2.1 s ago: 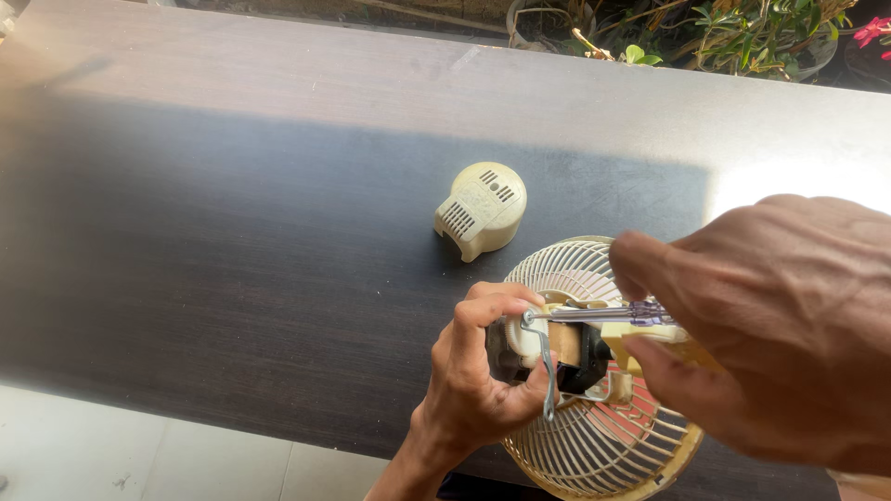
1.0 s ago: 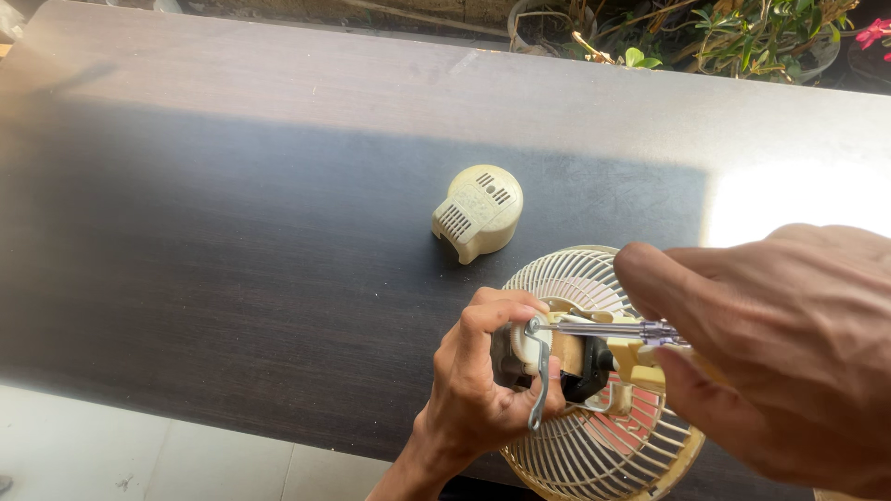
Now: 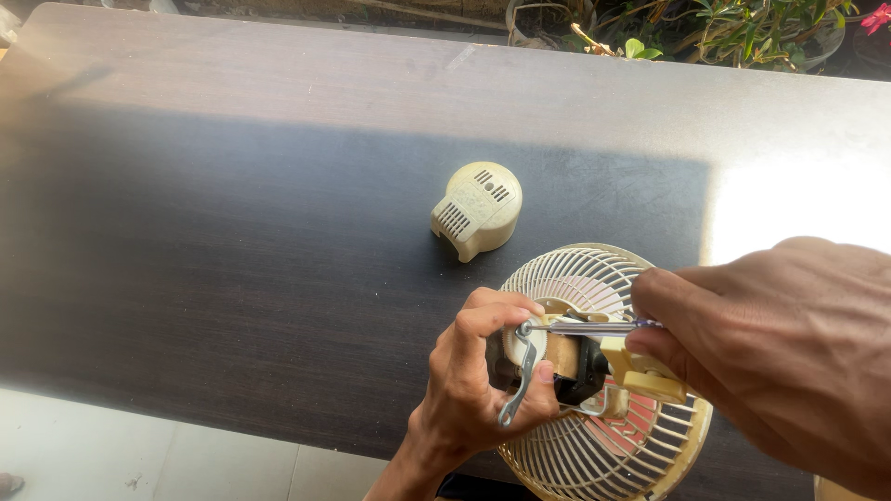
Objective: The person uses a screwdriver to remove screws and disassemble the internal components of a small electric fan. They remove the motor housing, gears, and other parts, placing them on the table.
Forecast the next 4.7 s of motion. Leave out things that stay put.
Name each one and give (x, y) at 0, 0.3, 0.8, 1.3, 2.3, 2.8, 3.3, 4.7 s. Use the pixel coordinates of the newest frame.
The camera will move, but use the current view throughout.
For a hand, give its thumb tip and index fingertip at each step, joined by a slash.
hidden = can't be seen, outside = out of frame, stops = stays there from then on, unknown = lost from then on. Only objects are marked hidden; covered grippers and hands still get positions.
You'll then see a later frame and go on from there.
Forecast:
small cream and pink electric fan: (592, 369) (589, 369) (591, 370) (593, 369) (591, 376) (592, 382) (593, 386) (612, 315)
clear purple screwdriver: (610, 328) (617, 332) (598, 338) (587, 323) (572, 316) (575, 316) (609, 315) outside
left hand: (544, 363)/(517, 318) (543, 362)/(515, 317) (542, 360)/(520, 312) (541, 357)/(520, 306) (549, 351)/(521, 299) (559, 388)/(519, 303) (554, 389)/(520, 308) (514, 317)/(498, 291)
right hand: (644, 354)/(683, 355) (650, 359)/(670, 349) (643, 379)/(675, 356) (609, 331)/(680, 369) (621, 349)/(681, 368) (651, 349)/(652, 333) (662, 347)/(561, 311) outside

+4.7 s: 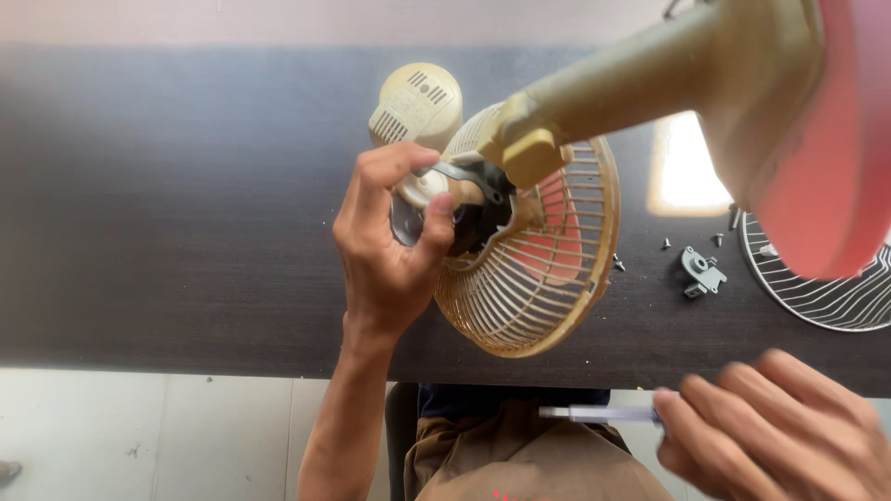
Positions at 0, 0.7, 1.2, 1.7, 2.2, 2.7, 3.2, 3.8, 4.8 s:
small cream and pink electric fan: (543, 174) (514, 168) (510, 147) (499, 181) (487, 172) (516, 167) (538, 146) (543, 146) (520, 166)
clear purple screwdriver: (613, 413) (616, 286) stops
small yellow plastic knob: hidden hidden hidden hidden hidden (823, 353) (742, 219) (689, 234) hidden
left hand: (443, 192)/(423, 167) (422, 192)/(405, 164) (419, 187)/(400, 159) (417, 223)/(397, 191) (406, 222)/(388, 188) (432, 210)/(404, 175) (460, 182)/(430, 151) (497, 194)/(462, 137) (479, 202)/(454, 156)
right hand: (691, 418)/(687, 394) (600, 366)/(602, 329) (543, 426)/(533, 391) (513, 355)/(507, 328) (527, 410)/(528, 398) (777, 371)/(833, 332) (710, 250)/(738, 206) (676, 244)/(704, 206) (667, 204)/(669, 180)

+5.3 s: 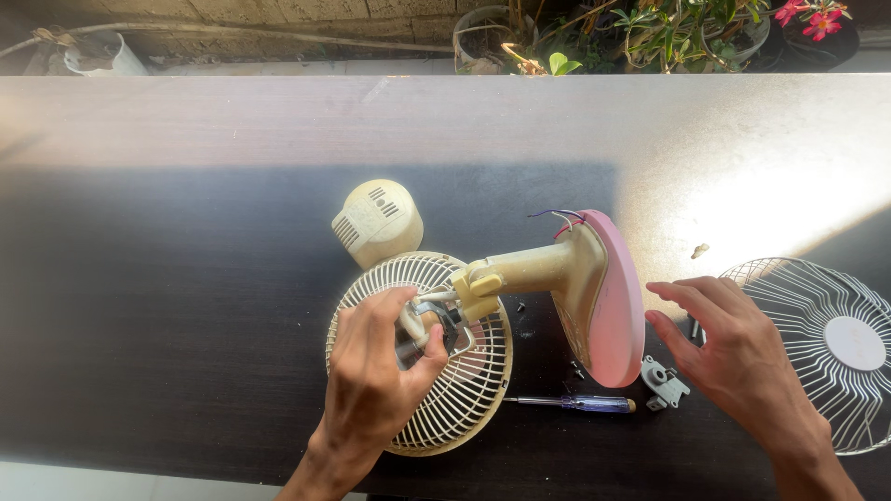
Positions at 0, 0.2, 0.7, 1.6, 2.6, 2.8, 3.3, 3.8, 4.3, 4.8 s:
small cream and pink electric fan: (473, 303) (475, 304) (478, 313) (474, 314) (421, 329) (429, 329) (424, 329) (424, 324) (423, 328) (411, 330)
long metal bolt: (695, 328) (695, 328) (695, 328) (695, 328) (695, 328) (694, 325) (691, 318) (699, 289) (649, 309) (463, 346)
left hand: (441, 330)/(411, 295) (442, 335)/(419, 294) (449, 350)/(447, 318) (444, 352)/(433, 316) (380, 360)/(360, 325) (377, 341)/(364, 325) (378, 327)/(366, 318) (385, 330)/(372, 315) (389, 346)/(376, 323) (385, 343)/(375, 314)
right hand: (650, 324)/(652, 290) (648, 328)/(650, 295) (681, 331)/(698, 303) (692, 367)/(680, 330) (710, 349)/(698, 317) (702, 351)/(694, 319) (704, 332)/(699, 317) (716, 299)/(723, 288) (670, 316)/(676, 299) (488, 366)/(481, 339)

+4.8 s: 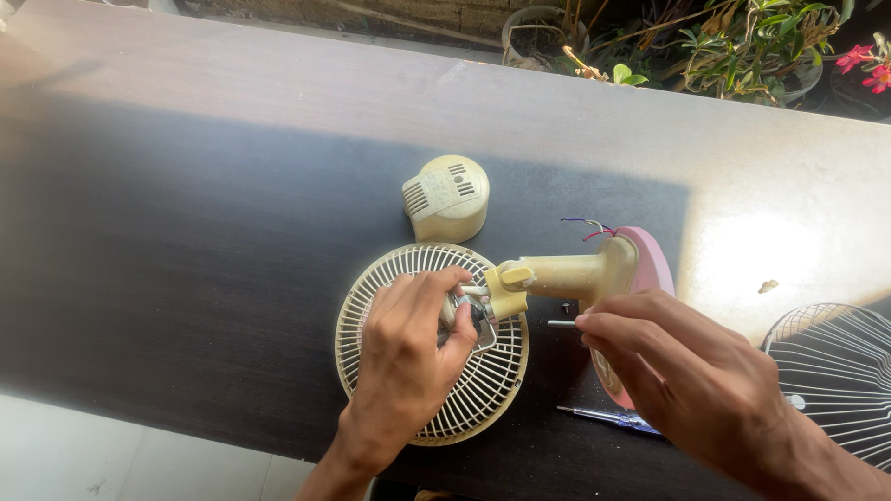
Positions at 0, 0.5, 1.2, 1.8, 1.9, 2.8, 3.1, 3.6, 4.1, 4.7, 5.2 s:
small cream and pink electric fan: (498, 301) (496, 300) (511, 291) (517, 301) (517, 299) (498, 292) (494, 287) (491, 285) stops
clear purple screwdriver: (613, 417) (613, 417) (613, 417) (624, 418) (644, 426) (524, 287) (523, 297) (524, 309) stops
long metal bolt: (562, 323) (537, 339) (686, 357) (657, 359) (657, 359) hidden hidden hidden hidden hidden hidden
left hand: (468, 309)/(464, 279) (466, 317)/(468, 284) (505, 323)/(477, 295) (500, 327)/(467, 270) (500, 328)/(469, 269) (505, 339)/(460, 275) (507, 343)/(456, 281) stops
right hand: (586, 347)/(586, 318) (576, 360)/(548, 329) (706, 359)/(693, 344) (666, 440)/(660, 410) (695, 446)/(683, 412) (557, 288)/(538, 264) (554, 294)/(533, 275) (558, 296)/(544, 280) stops

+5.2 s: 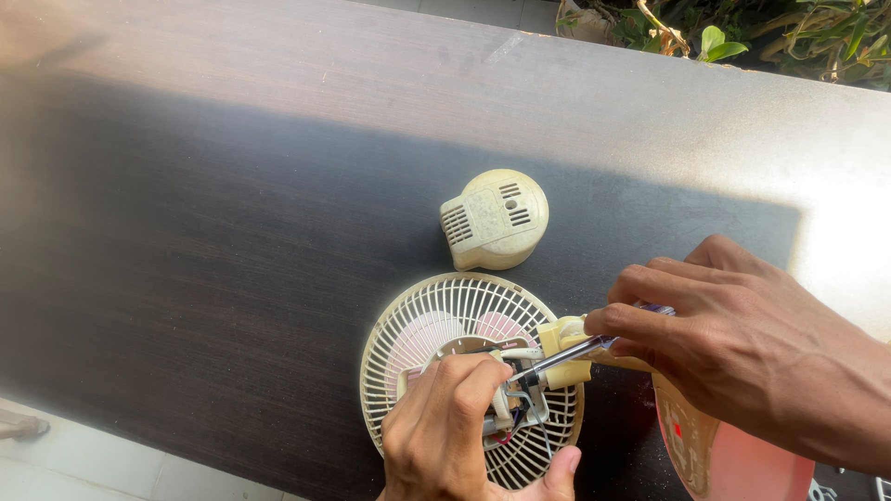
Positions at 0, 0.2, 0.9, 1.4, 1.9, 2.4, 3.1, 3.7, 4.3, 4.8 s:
left hand: (566, 438)/(503, 369) (569, 438)/(505, 367) (573, 436)/(508, 363) (581, 447)/(509, 369) (495, 421)/(473, 369) (501, 418)/(484, 378) (502, 419)/(484, 372) (504, 415)/(486, 369) (497, 421)/(477, 378) (502, 421)/(483, 376)
right hand: (625, 366)/(601, 331) (619, 362)/(589, 329) (624, 367)/(606, 345) (628, 381)/(604, 345) (616, 368)/(613, 338) (608, 357)/(595, 333) (626, 383)/(621, 348) (593, 355)/(601, 352) (611, 369)/(606, 352) (587, 358)/(586, 355)

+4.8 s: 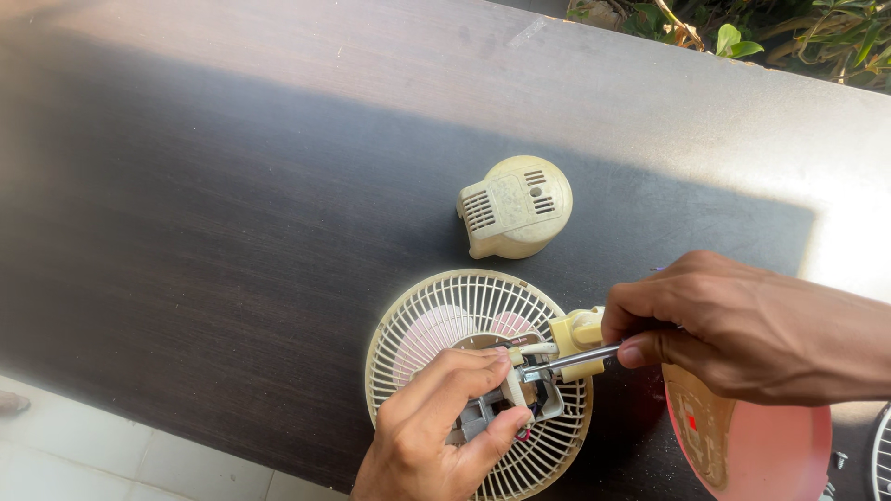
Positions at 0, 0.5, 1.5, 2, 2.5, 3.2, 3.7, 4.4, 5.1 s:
small cream and pink electric fan: (557, 362) (559, 365) (554, 369) (556, 367) (556, 365) (560, 363) (559, 362) (571, 393) (571, 393)
clear purple screwdriver: (590, 355) (616, 353) (610, 346) (603, 336) (602, 340) (593, 356) (580, 353) (875, 387) (724, 463)
left hand: (525, 416)/(505, 369) (537, 479)/(489, 387) (537, 462)/(489, 419) (539, 460)/(490, 415) (538, 459)/(487, 411) (540, 451)/(490, 406) (544, 462)/(492, 412) outside/(446, 437) (431, 444)/(425, 399)
right hand: (614, 354)/(611, 351) (631, 373)/(624, 354) (619, 374)/(616, 348) (622, 356)/(609, 337) (612, 360)/(612, 347) (637, 362)/(617, 347) (611, 362)/(615, 361) (851, 418)/(861, 392) (747, 486)/(734, 457)

